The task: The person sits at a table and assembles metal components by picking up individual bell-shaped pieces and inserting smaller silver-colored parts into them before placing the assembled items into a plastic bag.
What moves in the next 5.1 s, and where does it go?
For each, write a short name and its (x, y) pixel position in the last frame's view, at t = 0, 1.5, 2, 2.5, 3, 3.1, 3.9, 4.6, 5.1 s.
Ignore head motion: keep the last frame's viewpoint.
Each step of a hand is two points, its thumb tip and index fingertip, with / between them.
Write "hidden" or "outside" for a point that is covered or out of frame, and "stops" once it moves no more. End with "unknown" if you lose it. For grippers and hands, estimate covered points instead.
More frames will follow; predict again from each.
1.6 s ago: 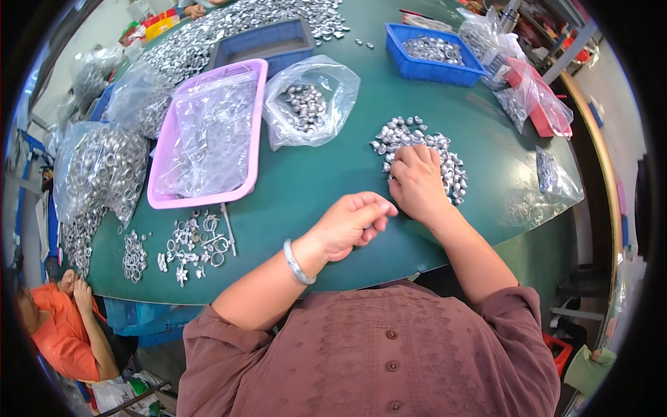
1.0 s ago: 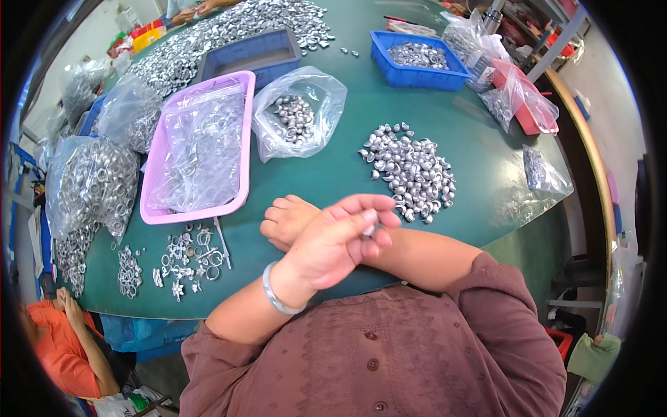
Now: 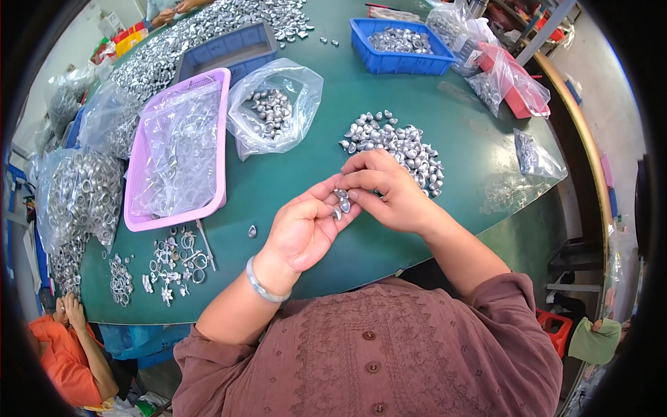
handful of silver bell-shaped pieces: (341, 206) (324, 204) (326, 205) (330, 221) (333, 216) (333, 214) (327, 217) (323, 211) (324, 210)
left hand: (331, 205)/(350, 176) (347, 201)/(351, 184) (346, 202)/(353, 190) (337, 190)/(346, 208) (329, 191)/(339, 199) (328, 190)/(339, 197) (331, 186)/(339, 193) (352, 206)/(351, 193) (350, 208)/(354, 192)
right hand: (356, 193)/(346, 185) (361, 200)/(362, 184) (365, 201)/(367, 192) (362, 200)/(357, 203) (366, 157)/(366, 150) (361, 151)/(361, 142) (355, 196)/(352, 187) (361, 197)/(363, 185) (372, 197)/(373, 184)

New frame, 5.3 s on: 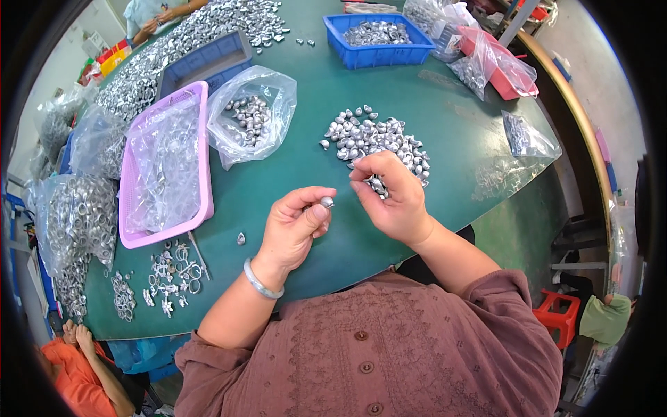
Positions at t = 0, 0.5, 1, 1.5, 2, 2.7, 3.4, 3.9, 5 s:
silver bell-shaped piece: (324, 144) (324, 144) (313, 148) (324, 190) (324, 194) (328, 198) hidden hidden hidden
left hand: (323, 208)/(331, 191) (315, 195)/(322, 194) (307, 184)/(319, 186) (311, 188)/(318, 197) (313, 189)/(324, 199) (321, 198)/(333, 190) (302, 187)/(321, 187) (291, 177)/(308, 178) (330, 203)/(335, 191)
right hand: (361, 182)/(359, 165) (336, 150)/(333, 142) (320, 157)/(316, 143) (334, 195)/(337, 184) (340, 199)/(341, 195) (358, 185)/(357, 177) (345, 154)/(341, 150) (340, 162)/(336, 156) (349, 201)/(346, 188)

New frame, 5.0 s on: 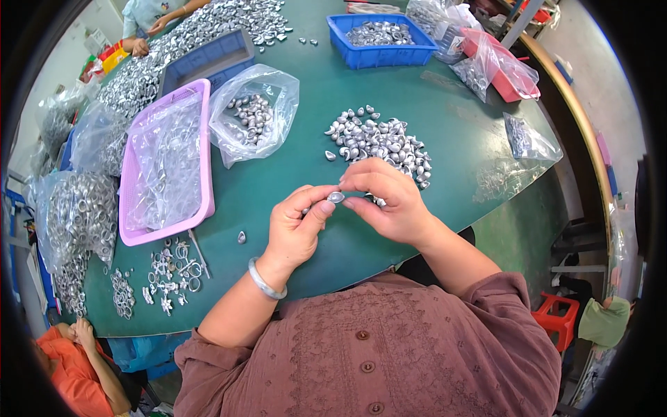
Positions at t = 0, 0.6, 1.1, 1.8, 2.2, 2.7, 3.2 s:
handful of silver bell-shaped pieces: (305, 212) (317, 225) (320, 227) (309, 213) (312, 220) stops
silver bell-shaped piece: (330, 155) (330, 155) (330, 155) (320, 170) (329, 191) (333, 193) (333, 196)
left hand: (332, 203)/(338, 191) (324, 198)/(336, 215) (324, 198)/(336, 211) (309, 185)/(322, 185) (316, 189)/(326, 193) (318, 192)/(328, 197) (319, 192)/(330, 199)
right hand: (351, 201)/(349, 188) (348, 197)/(339, 200) (345, 203)/(341, 204) (329, 176)/(328, 166) (339, 195)/(342, 186) (340, 200)/(341, 184) (343, 202)/(344, 187)

